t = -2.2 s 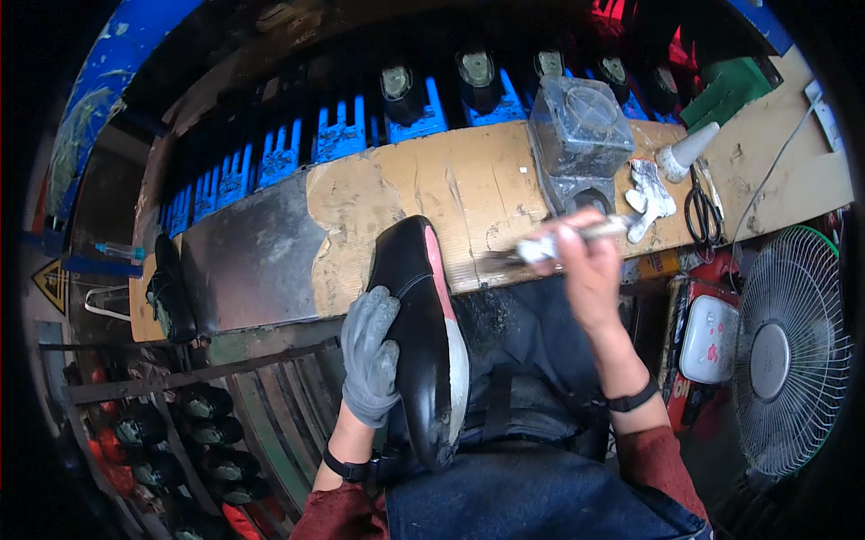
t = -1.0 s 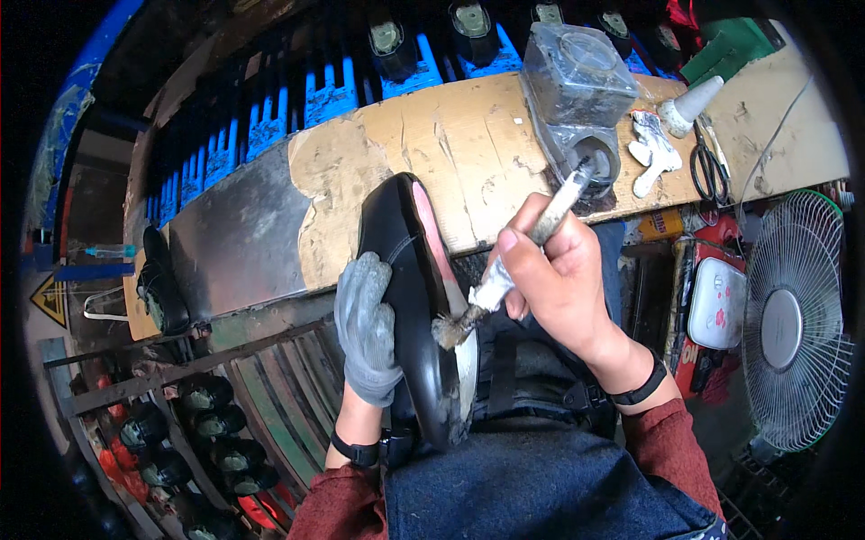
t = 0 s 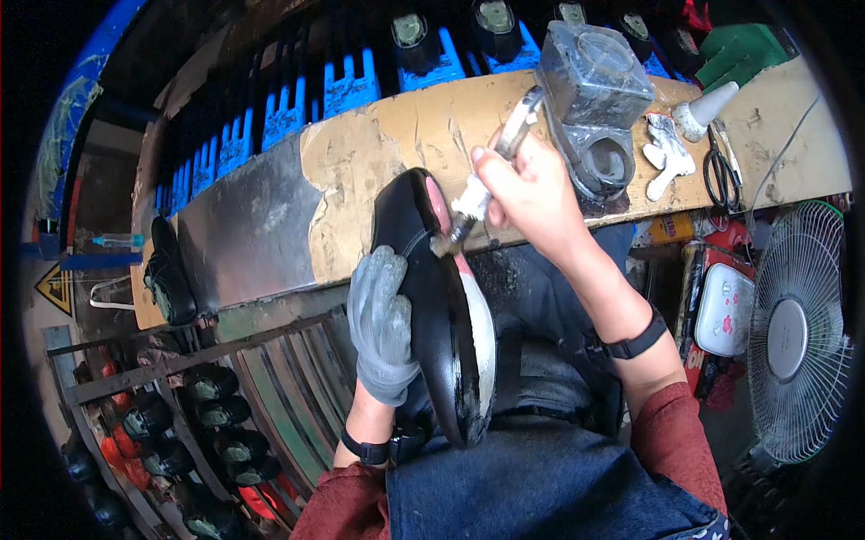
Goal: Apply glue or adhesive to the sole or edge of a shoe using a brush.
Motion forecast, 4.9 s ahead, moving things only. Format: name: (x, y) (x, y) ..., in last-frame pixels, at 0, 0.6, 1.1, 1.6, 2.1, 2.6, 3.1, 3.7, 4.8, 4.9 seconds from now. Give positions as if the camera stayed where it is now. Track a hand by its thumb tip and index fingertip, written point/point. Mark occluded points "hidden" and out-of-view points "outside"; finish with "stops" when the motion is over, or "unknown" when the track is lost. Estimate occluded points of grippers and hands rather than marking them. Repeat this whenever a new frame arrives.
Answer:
glue brush with taped handle: (487, 175) (605, 438) (702, 275) (609, 265) (618, 223) (661, 186) (459, 135) (514, 326) (535, 432) (519, 408)
black leather shoe on a last: (435, 305) (438, 297) (439, 313) (454, 306) (459, 306) (459, 277) (461, 280) (445, 275) (430, 387) (406, 382)
left hand: (407, 304)/(404, 266) (422, 282)/(399, 243) (444, 403)/(458, 276) (456, 412)/(477, 313) (409, 261)/(447, 246) (407, 296)/(459, 275) (407, 298)/(459, 279) (426, 307)/(454, 259) (357, 332)/(412, 316) (398, 314)/(418, 294)
right hand: (472, 151)/(481, 167) (551, 480)/(580, 418) (748, 248)/(698, 238) (586, 282)/(585, 227) (604, 215)/(603, 218) (651, 168)/(656, 174) (440, 122)/(466, 138) (475, 353)/(501, 327) (537, 428)/(553, 419) (528, 406)/(542, 394)

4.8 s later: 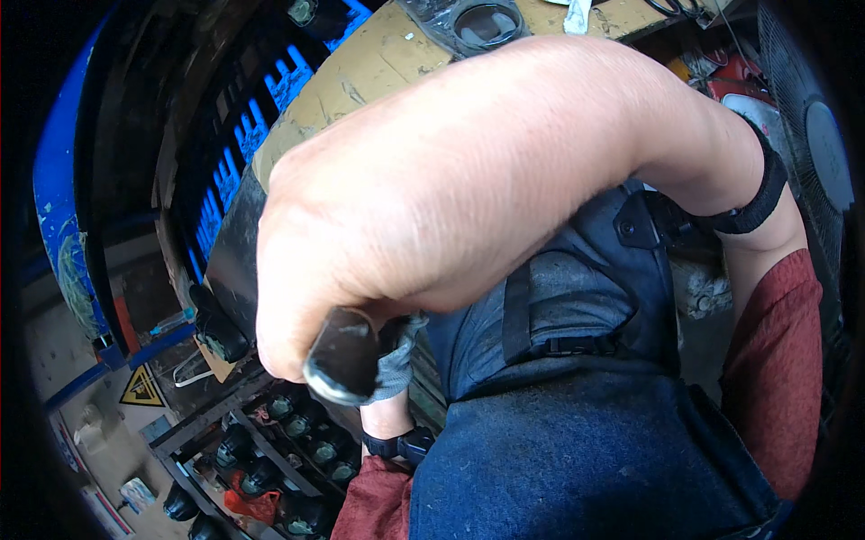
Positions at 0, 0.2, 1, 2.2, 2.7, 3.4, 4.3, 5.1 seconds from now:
glue brush with taped handle: (345, 354) (317, 326) (495, 6) (513, 11) (515, 10) (353, 122) (339, 154) (339, 177)
black leather shoe on a last: (395, 331) (372, 330) (169, 109) (195, 91) stops
black leather shoe on a last: (216, 324) (216, 324) (216, 324) (252, 234) (195, 225) (380, 266) (383, 266) (387, 264)
left hand: (326, 301)/(353, 268) (362, 272)/(349, 246) (245, 77)/(216, 96) (267, 263)/(230, 240) (218, 220)/(160, 227) (373, 288)/(344, 246) (385, 291)/(349, 249) (382, 286)/(349, 244)
right hand: (364, 349)/(367, 335) (347, 324)/(351, 306) (489, 38)/(481, 10) (506, 14)/(504, 3) (499, 21)/outside (338, 116)/(352, 118) (314, 158)/(337, 158) (312, 190)/(335, 188)

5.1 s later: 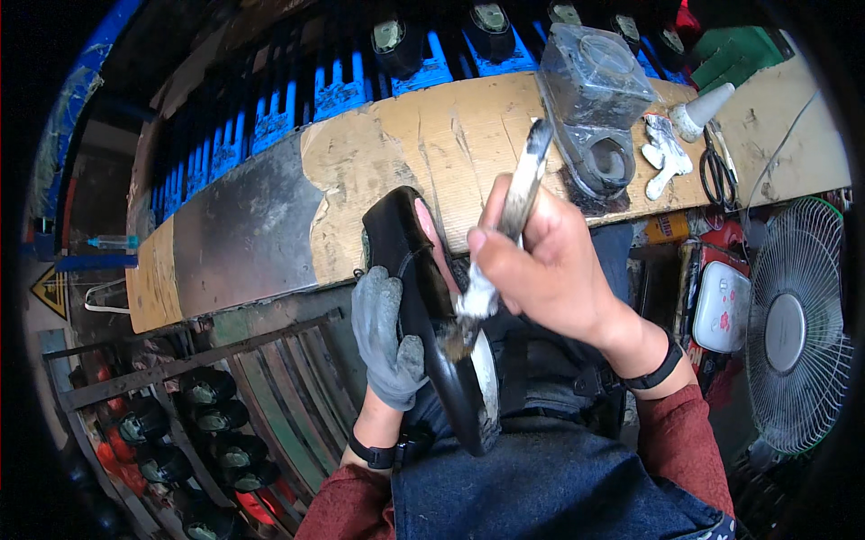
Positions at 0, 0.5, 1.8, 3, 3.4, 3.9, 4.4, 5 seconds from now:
glue brush with taped handle: (500, 243) (439, 133) (628, 427) (618, 247) (605, 182) (657, 168) (641, 201) (519, 234)
black leather shoe on a last: (432, 317) (433, 316) (441, 311) (450, 297) (452, 299) (450, 298) (471, 273) (466, 276)
left hand: (419, 335)/(395, 280) (427, 343)/(395, 285) (434, 295)/(398, 241) (465, 384)/(464, 275) (461, 377)/(465, 278) (397, 273)/(448, 248) (432, 286)/(466, 258) (464, 297)/(491, 272)
right hand: (466, 238)/(484, 248) (423, 125)/(441, 137) (585, 465)/(609, 414) (560, 256)/(581, 233) (543, 194)/(560, 173) (632, 155)/(635, 164) (626, 192)/(629, 194) (486, 238)/(514, 231)

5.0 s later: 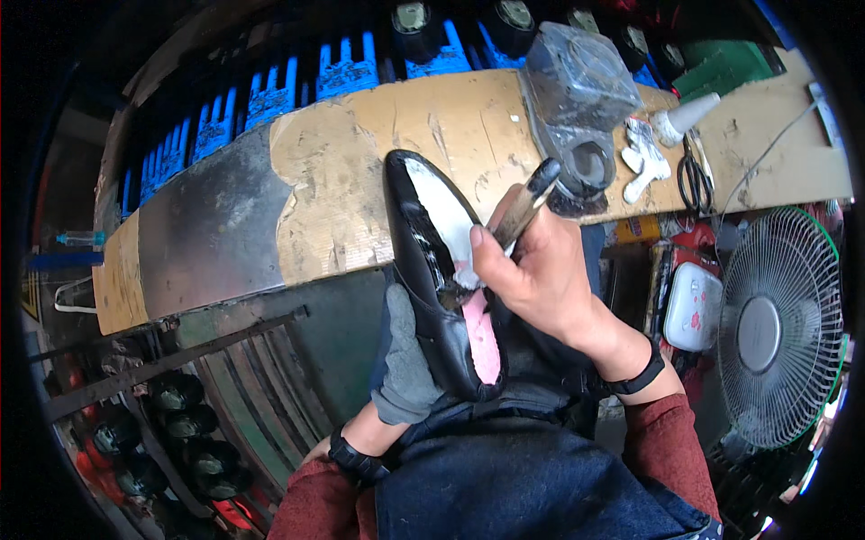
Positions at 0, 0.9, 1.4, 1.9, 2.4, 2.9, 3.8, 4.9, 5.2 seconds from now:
glue brush with taped handle: (500, 236) (451, 508) (460, 468) (571, 203) (483, 462) (710, 306) (736, 286) (690, 267) (584, 292)
black leather shoe on a last: (441, 277) (448, 224) (445, 282) (441, 344) (421, 225) (411, 274) (409, 281) (393, 269) (377, 252)
left hand: (439, 299)/(466, 273) (407, 355)/(403, 294) (405, 347)/(384, 297) (457, 324)/(448, 280) (426, 329)/(407, 286) (375, 298)/(409, 260) (393, 342)/(370, 293) (364, 333)/(352, 287) (342, 318)/(338, 271)
right hand: (466, 239)/(495, 233) (514, 461)/(471, 419) (521, 435)/(477, 377) (586, 346)/(542, 253) (517, 441)/(512, 422) (639, 269)/(621, 251) (582, 194)/(577, 173) (566, 197)/(580, 169) (519, 270)/(534, 247)

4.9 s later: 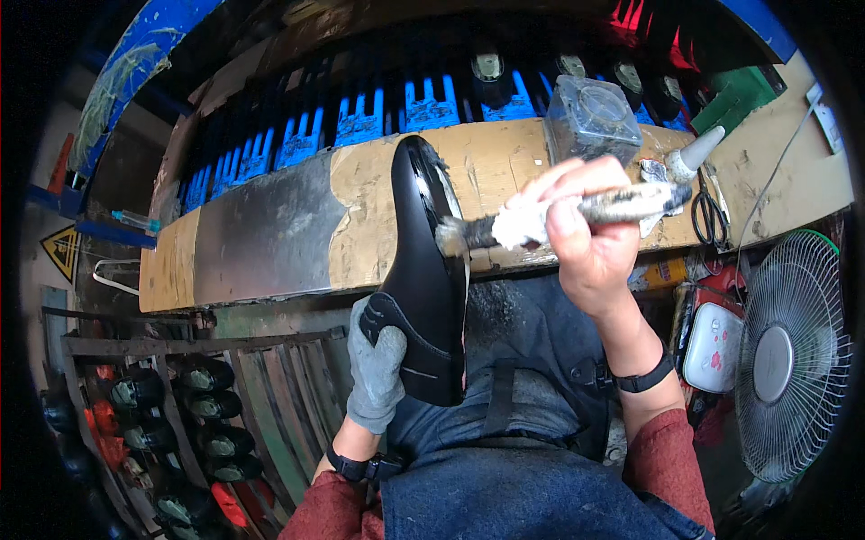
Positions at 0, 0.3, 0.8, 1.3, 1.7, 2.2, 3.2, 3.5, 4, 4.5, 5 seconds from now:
glue brush with taped handle: (561, 216) (544, 272) (526, 321) (643, 251) (668, 217) (657, 174) (627, 193) stops
black leather shoe on a last: (423, 277) (411, 262) (398, 250) (400, 226) (391, 109) (425, 85) (463, 93) stops
bunch of black lace-up shoes: hidden hidden hidden hidden hidden hidden (240, 372) (240, 372) (249, 383) (265, 386) (254, 343)
black lace-up shoe on a last: hidden hidden hidden hidden hidden hidden (225, 316) (225, 316) (246, 313) (273, 310) (348, 275)
left hand: (393, 326)/(388, 293) (376, 312)/(379, 279) (364, 284)/(377, 251) (383, 286)/(310, 253) (391, 110)/(352, 113) (453, 46)/(418, 33) (297, 446)/(302, 434) (281, 414)/(285, 413) (292, 441)/(292, 424) (302, 473)/(291, 436) (229, 376)/(252, 337)
right hand: (541, 211)/(555, 193) (517, 275)/(529, 258) (501, 331)/(509, 317) (649, 242)/(646, 242) (672, 210)/(667, 214) (643, 179)/(647, 182) (561, 142)/(553, 151) (273, 288)/(268, 276) (275, 273)/(280, 283) (329, 288)/(331, 308) (423, 260)/(396, 266)

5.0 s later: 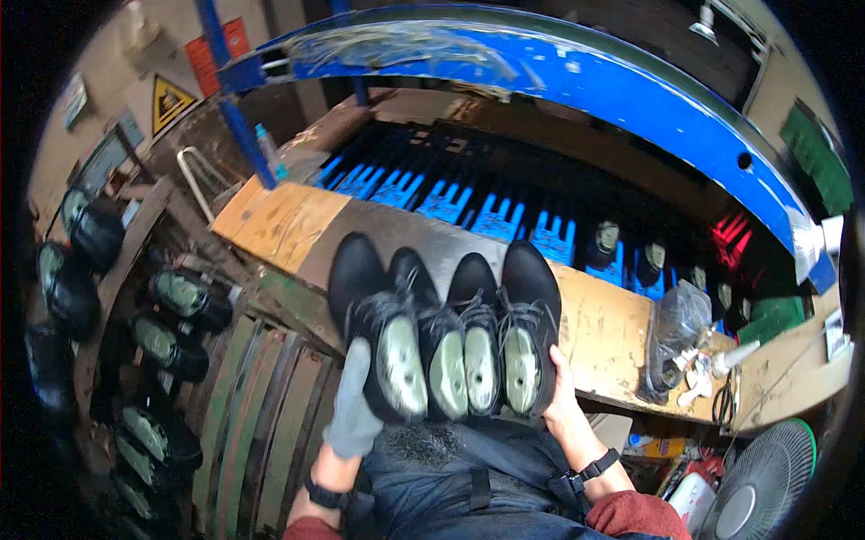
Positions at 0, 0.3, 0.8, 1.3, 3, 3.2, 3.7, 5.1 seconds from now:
glue brush with taped handle: (689, 354) (689, 354) (689, 354) (689, 354) (663, 366) (638, 329) (632, 297) (657, 346)
bunch of black lace-up shoes: (443, 335) (472, 289) (485, 271) stops
black lace-up shoe on a last: (527, 328) (532, 315) (543, 317) (543, 317) (545, 397) (546, 397) (541, 401) (564, 387)
left hand: (351, 346)/(394, 328) (381, 240)/(377, 250) (353, 359)/(358, 358) (545, 343)/(541, 324) (543, 378)/(554, 354) (549, 379)/(553, 358) (537, 395)/(551, 363) (561, 374)/(586, 354)
right hand: (550, 346)/(523, 342) (549, 315)/(522, 314) (531, 437)/(539, 438) (581, 427)/(582, 415) (655, 367)/(655, 367) (625, 326)/(628, 331) (621, 293)/(620, 304) (650, 334)/(647, 344)

